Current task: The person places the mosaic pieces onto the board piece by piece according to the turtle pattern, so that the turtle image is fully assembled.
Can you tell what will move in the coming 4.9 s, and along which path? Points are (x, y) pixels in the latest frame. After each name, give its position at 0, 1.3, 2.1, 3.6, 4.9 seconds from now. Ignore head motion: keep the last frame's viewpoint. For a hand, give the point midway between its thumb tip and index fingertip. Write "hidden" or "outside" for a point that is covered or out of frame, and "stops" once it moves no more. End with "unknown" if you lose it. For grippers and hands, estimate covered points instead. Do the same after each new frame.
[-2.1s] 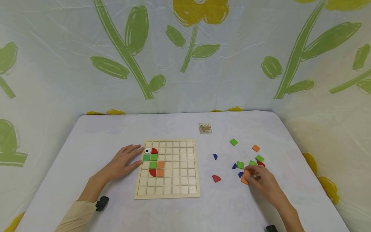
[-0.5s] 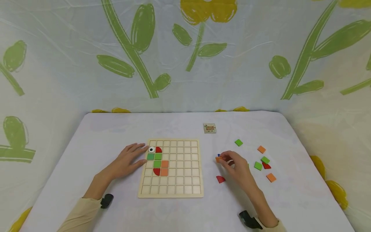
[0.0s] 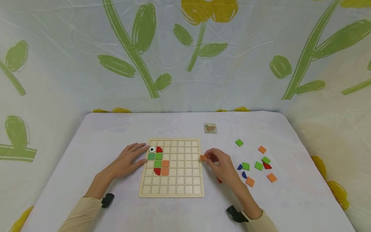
orange square tile: (203, 158) (175, 162) stops
right hand: (205, 159) (176, 162) (174, 164) (219, 158) (246, 168)

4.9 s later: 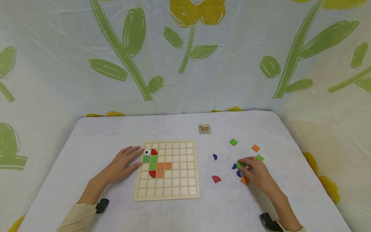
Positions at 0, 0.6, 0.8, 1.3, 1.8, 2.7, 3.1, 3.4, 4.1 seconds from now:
green square tile: (240, 165) (236, 161) (231, 159) (217, 156) (203, 156) (177, 164) (169, 169) (167, 172) (168, 174)
right hand: (240, 167) (237, 162) (233, 160) (219, 157) (204, 157) (178, 165) (170, 170) stops

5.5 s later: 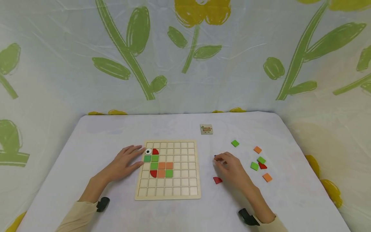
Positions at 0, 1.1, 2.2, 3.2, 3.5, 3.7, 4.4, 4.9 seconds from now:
green square tile: (254, 166) (255, 165) (240, 161) (208, 157) (197, 158) (192, 158) (178, 164) (176, 165)
right hand: (216, 163) (252, 167) (242, 163) (210, 159) (199, 159) (194, 160) (180, 164) (178, 166)

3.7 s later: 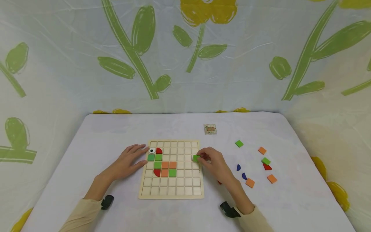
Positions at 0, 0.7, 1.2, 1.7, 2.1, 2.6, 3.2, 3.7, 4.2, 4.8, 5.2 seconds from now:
green square tile: (196, 158) (182, 164) stops
orange square tile: (250, 183) (250, 183) (250, 183) (250, 183) (250, 183) (250, 183) hidden hidden (249, 182) (248, 181) (241, 173)
right hand: (198, 159) (184, 164) (181, 165) (185, 164) (196, 162) (214, 162) (232, 165) (243, 170) (247, 179) (246, 183) (240, 177)

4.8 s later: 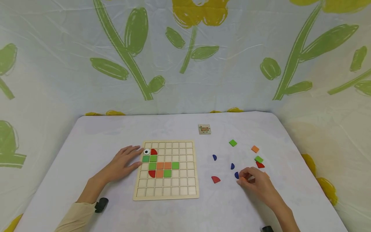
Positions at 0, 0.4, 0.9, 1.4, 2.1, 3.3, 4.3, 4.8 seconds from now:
orange square tile: (241, 179) (234, 172) (224, 166) (210, 164) (191, 166) (175, 173) stops
right hand: (240, 181) (234, 175) (224, 168) (210, 166) (191, 167) (176, 174) (197, 166) (215, 165)

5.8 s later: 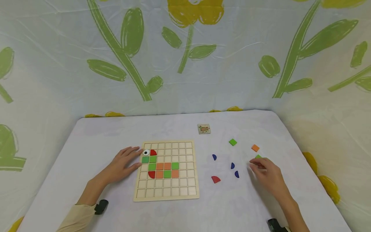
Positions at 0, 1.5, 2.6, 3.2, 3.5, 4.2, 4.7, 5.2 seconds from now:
orange square tile: hidden (263, 174) (249, 164) (230, 160) (220, 159) (197, 160) (185, 165) (182, 166)
right hand: (252, 165) (261, 174) (251, 166) (231, 162) (221, 160) (198, 161) (187, 165) (183, 166)

